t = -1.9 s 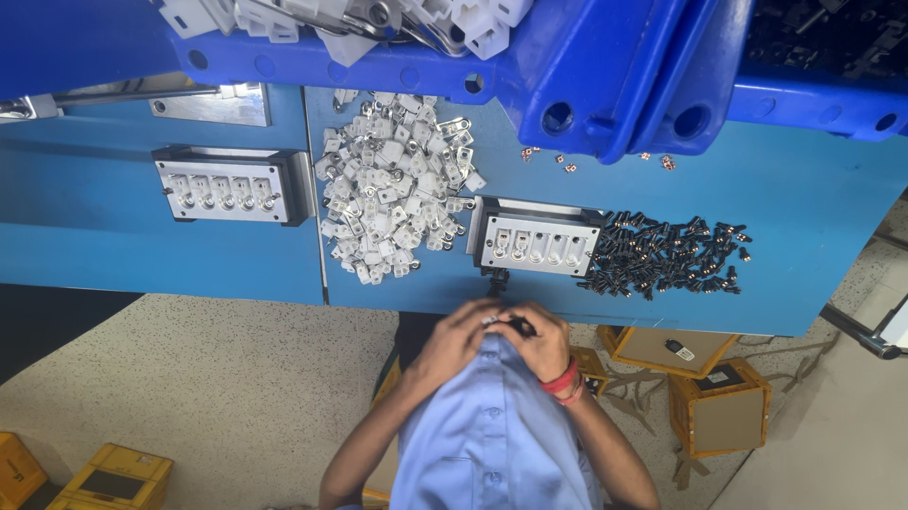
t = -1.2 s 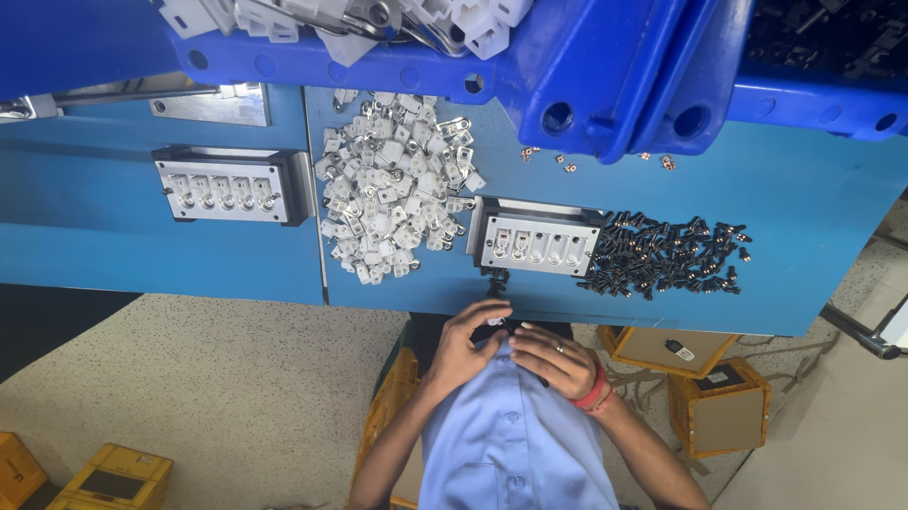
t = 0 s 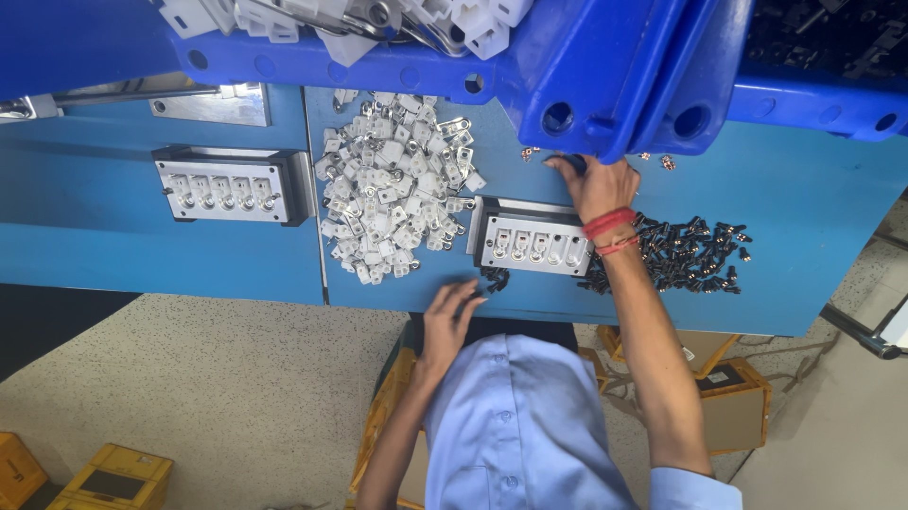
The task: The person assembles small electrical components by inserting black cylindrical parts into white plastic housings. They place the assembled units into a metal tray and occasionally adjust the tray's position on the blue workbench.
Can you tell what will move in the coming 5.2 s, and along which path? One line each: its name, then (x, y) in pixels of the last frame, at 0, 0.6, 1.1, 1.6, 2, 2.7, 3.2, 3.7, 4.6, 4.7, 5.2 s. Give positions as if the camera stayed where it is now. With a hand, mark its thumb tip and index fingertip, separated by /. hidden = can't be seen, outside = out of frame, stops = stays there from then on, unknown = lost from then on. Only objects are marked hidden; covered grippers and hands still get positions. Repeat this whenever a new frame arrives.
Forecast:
white plastic housing: hidden hidden (431, 250) (465, 290) (485, 326) (503, 310) (558, 250) stops
thin black hand tool: (575, 163) (482, 330) (522, 325) (519, 334) (510, 328) hidden hidden (602, 212) (611, 212) (611, 211) (612, 236)
small copper contact: (556, 159) (472, 323) hidden hidden hidden hidden hidden hidden hidden hidden hidden
small copper contact: (570, 168) (570, 168) (570, 168) (570, 168) (570, 168) (570, 168) (570, 168) (570, 168) (583, 198) stops
left hand: (478, 302)/(474, 285) (470, 318)/(468, 314) (446, 251)/(428, 248) (471, 297)/(469, 281) (489, 333)/(496, 311) (507, 341)/(515, 302) (503, 303)/(493, 290) (490, 298)/(489, 282) (478, 314)/(473, 311) (477, 314)/(473, 312) (489, 315)/(485, 313)
right hand: (552, 162)/(566, 153) (476, 337)/(484, 316) (501, 333)/(516, 318) (498, 344)/(514, 327) (506, 330)/(511, 316) (522, 355)/(528, 331) (543, 267)/(566, 234) (569, 209)/(579, 189) (586, 202)/(591, 188) (586, 199)/(590, 185) (587, 222)/(592, 215)

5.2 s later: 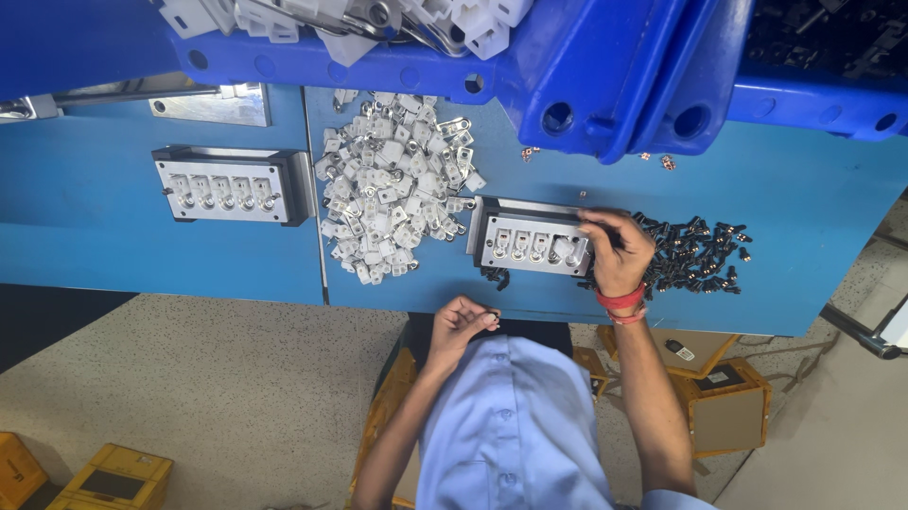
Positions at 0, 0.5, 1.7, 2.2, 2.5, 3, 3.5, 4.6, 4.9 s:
white plastic housing: hidden hidden hidden (498, 313) (503, 333) (482, 319) (496, 319) (581, 251) (581, 250)
thin black hand tool: (611, 235) hidden (540, 319) (534, 333) (527, 330) (513, 363) (530, 355) (602, 260) (602, 257)
small copper contact: (583, 194) (519, 327) hidden hidden hidden hidden hidden hidden hidden
left hand: (488, 315)/(485, 313) (513, 333)/(505, 313) (451, 249)/(431, 236) (493, 323)/(493, 311) (503, 341)/(509, 320) (495, 327)/(498, 309) (505, 331)/(513, 305) (540, 297)/(537, 291) (526, 279)/(522, 262)
right hand: (587, 222)/(592, 214) (522, 339)/(524, 326) (524, 323)/(532, 310) (510, 335)/(523, 322) (503, 334)/(521, 323) (519, 370)/(511, 360) (523, 353)/(516, 343) (571, 270)/(585, 238) (568, 273)/(586, 229)

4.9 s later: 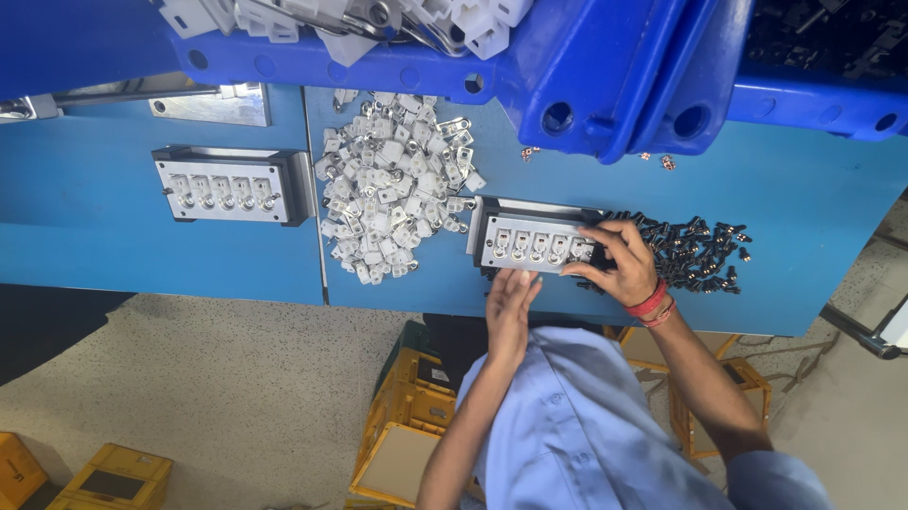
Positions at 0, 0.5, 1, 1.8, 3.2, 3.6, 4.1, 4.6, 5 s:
metal five-slot tray: (539, 245) (358, 265) (120, 181) stops
thin black hand tool: (602, 256) (611, 296) (506, 312) (628, 272) (637, 175) (587, 170) (636, 181) (644, 182) (649, 183)
left hand: (525, 279)/(522, 262) (344, 286)/(340, 265) (108, 191)/(116, 168) (489, 314)/(493, 300) (524, 295)/(519, 284) (519, 292)/(519, 285) (521, 292)/(518, 284) (523, 266)/(530, 240) (542, 215)/(553, 188)
right hand: (567, 273)/(585, 229) (589, 281)/(597, 275) (498, 303)/(500, 294) (609, 259)/(617, 252) (602, 175)/(615, 156) (564, 176)/(573, 160) (620, 170)/(624, 158) (666, 192)/(665, 170) (646, 178)/(644, 158)

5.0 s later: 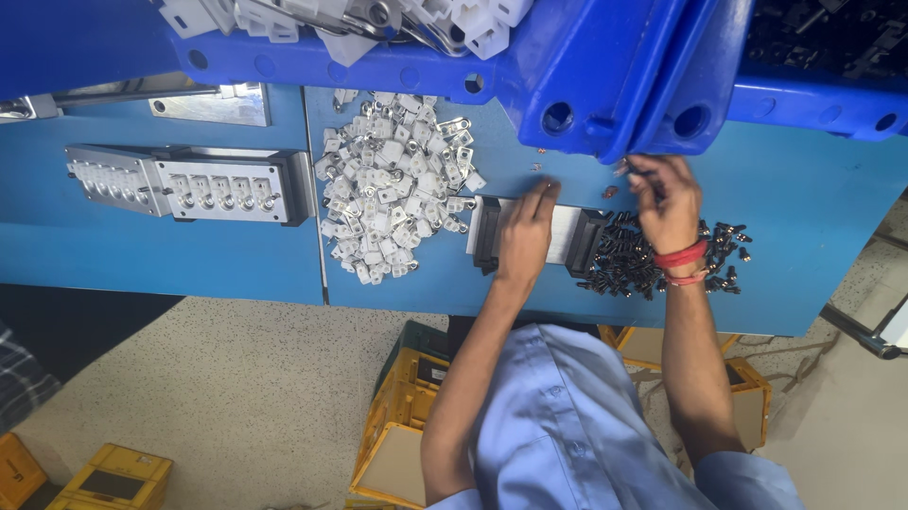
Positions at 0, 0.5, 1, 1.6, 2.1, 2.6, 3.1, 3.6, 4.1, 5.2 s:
thin black hand tool: (648, 181) (629, 196) (625, 174) (611, 171) (639, 164) (598, 181) (624, 216) (641, 191) (617, 205) (626, 243)
small copper contact: hidden hidden hidden hidden hidden hidden hidden (594, 177) (593, 198) (593, 238)
left hand: (541, 213)/(552, 187) (520, 302)/(531, 291) (507, 308)/(516, 298) (515, 306)/(525, 295) (514, 305)/(523, 293) (525, 296)/(525, 281) (567, 280)/(568, 264) (563, 253)/(564, 239) (568, 235)/(568, 218) (579, 243)/(590, 227)
right hand: (645, 177)/(643, 156) (604, 203)/(620, 187) (598, 175)/(615, 158) (589, 170)/(590, 154) (602, 152)/(610, 142) (570, 195)/(586, 169) (601, 215)/(601, 203) (618, 185)/(621, 171) (589, 206)/(597, 189) (598, 239)/(603, 226)

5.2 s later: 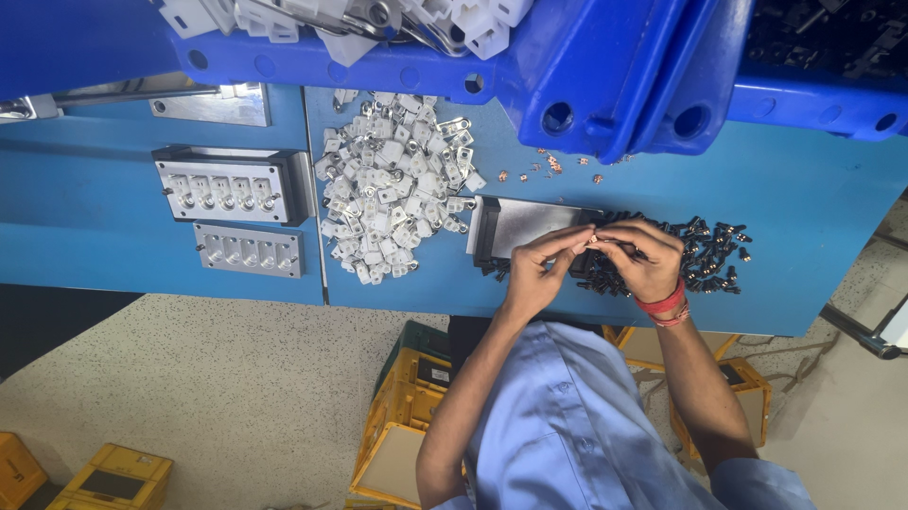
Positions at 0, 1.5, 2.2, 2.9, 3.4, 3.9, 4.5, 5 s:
thin black hand tool: (624, 246) (615, 260) (614, 262) (611, 255) (627, 246) (643, 211) (616, 178) (642, 210)
small copper contact: (592, 241) (590, 257) (589, 268) (595, 256) (591, 237) hidden hidden hidden
left hand: (577, 246)/(588, 230) (574, 272)/(587, 254) (576, 271)/(585, 254) (588, 265)/(589, 246) (585, 232)/(589, 217) (568, 223)/(561, 185) (495, 302)/(495, 291) (325, 296)/(316, 280)
right hand: (597, 242)/(602, 229) (594, 267)/(592, 262) (594, 268)/(590, 271) (600, 260)/(592, 266) (597, 244)/(603, 235) (626, 204)/(626, 191) (607, 191)/(599, 174) (616, 211)/(627, 204)

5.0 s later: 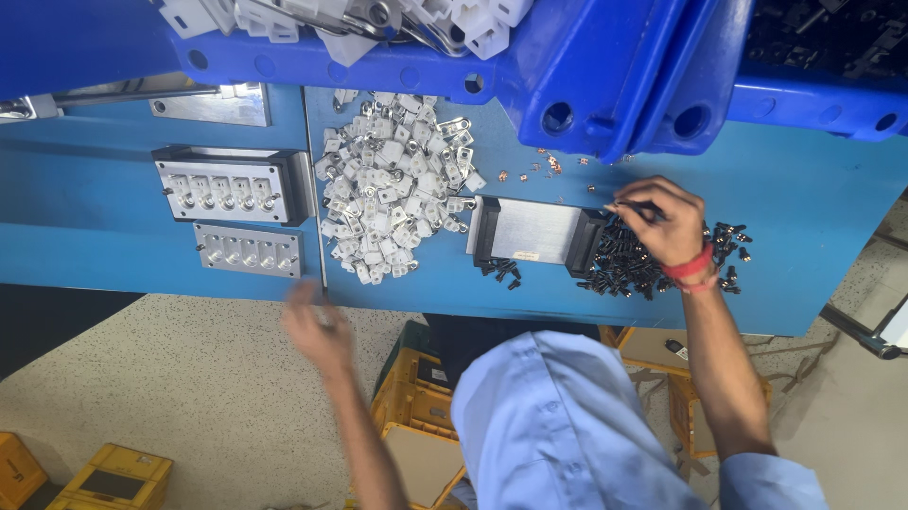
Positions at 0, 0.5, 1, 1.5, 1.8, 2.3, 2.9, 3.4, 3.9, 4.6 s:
metal five-slot tray: (248, 251) (247, 251) (256, 273) (515, 264) (528, 243) (541, 245) stops
thin black hand tool: (640, 208) (649, 201) (669, 188) (669, 203) (691, 320) (679, 315) (614, 371) (607, 388) (612, 370) (600, 409)
small copper contact: hidden hidden hidden hidden (661, 315) (655, 310) (588, 355) (580, 367) (589, 354) (574, 395)
left hand: (323, 295)/(314, 279) (253, 275)/(255, 228) (276, 288)/(258, 250) (510, 288)/(544, 234) (525, 257)/(561, 214) (540, 261)/(582, 209) (569, 358)/(583, 344) (564, 367)/(575, 356) (576, 363)/(584, 348) (566, 388)/(573, 383)
right hand: (614, 210)/(625, 203) (632, 184)/(636, 169) (652, 168)/(659, 162) (640, 199)/(645, 191) (662, 318)/(668, 310) (657, 314)/(659, 306) (596, 359)/(602, 351) (576, 370)/(590, 360) (587, 362)/(597, 354) (568, 399)/(584, 388)

